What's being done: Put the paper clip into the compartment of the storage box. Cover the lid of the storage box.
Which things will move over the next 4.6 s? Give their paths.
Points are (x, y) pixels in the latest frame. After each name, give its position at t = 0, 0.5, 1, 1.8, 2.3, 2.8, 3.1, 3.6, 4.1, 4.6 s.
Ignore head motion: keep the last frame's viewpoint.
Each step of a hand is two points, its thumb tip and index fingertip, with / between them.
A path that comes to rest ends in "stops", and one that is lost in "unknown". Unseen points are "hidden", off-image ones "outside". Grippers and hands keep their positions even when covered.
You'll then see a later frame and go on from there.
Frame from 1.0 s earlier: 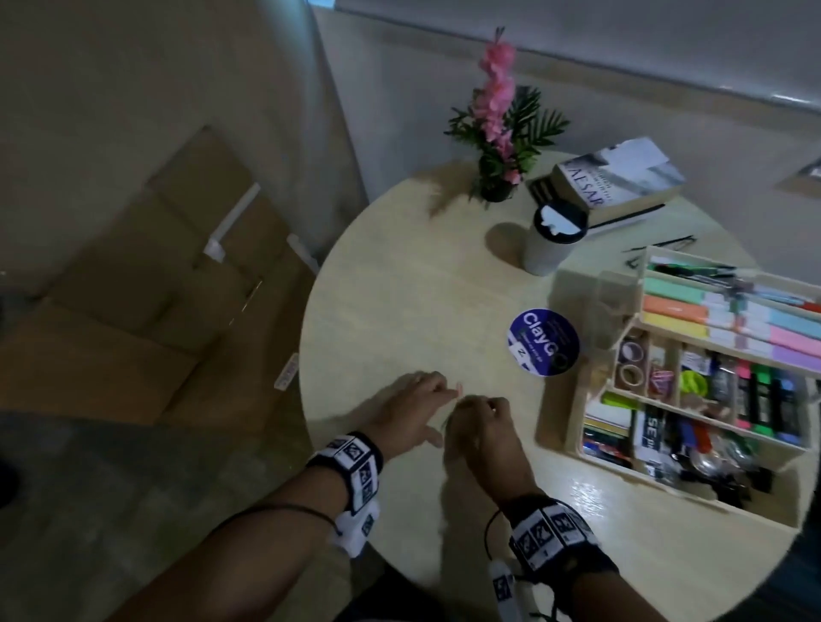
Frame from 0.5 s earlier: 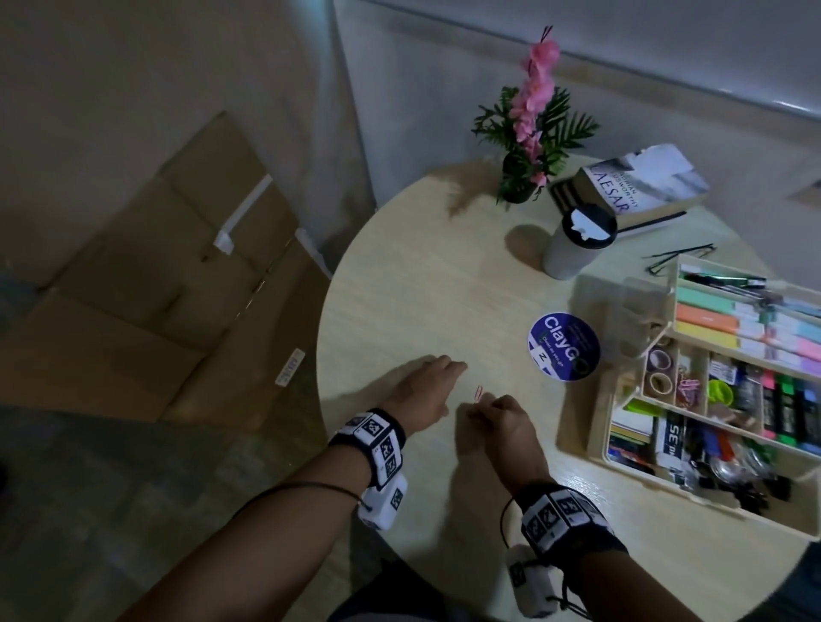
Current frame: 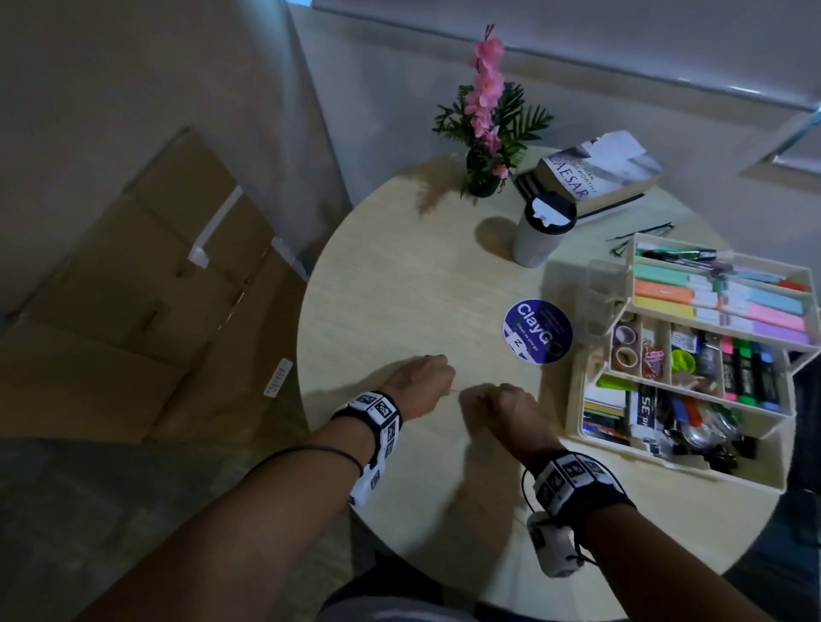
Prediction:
tiered plastic storage box with clear lid: (695, 359) (695, 359) (695, 359) (684, 355) (672, 373) (672, 379) (681, 389) (681, 423) (650, 373) (631, 339)
left hand: (445, 385)/(443, 386) (478, 405)/(475, 412) (509, 413)/(504, 407) (628, 289)/(626, 311) (604, 279)/(605, 313) (628, 262)/(630, 298) (648, 253)/(632, 286) (630, 408)/(638, 341) (585, 393)/(565, 331) (622, 384)/(622, 376)
right hand: (484, 408)/(481, 410) (612, 392)/(608, 410) (662, 355)/(660, 358) (819, 314)/(801, 317) outside outside outside outside/(767, 476) (773, 416)/(726, 429) (750, 374)/(733, 398)

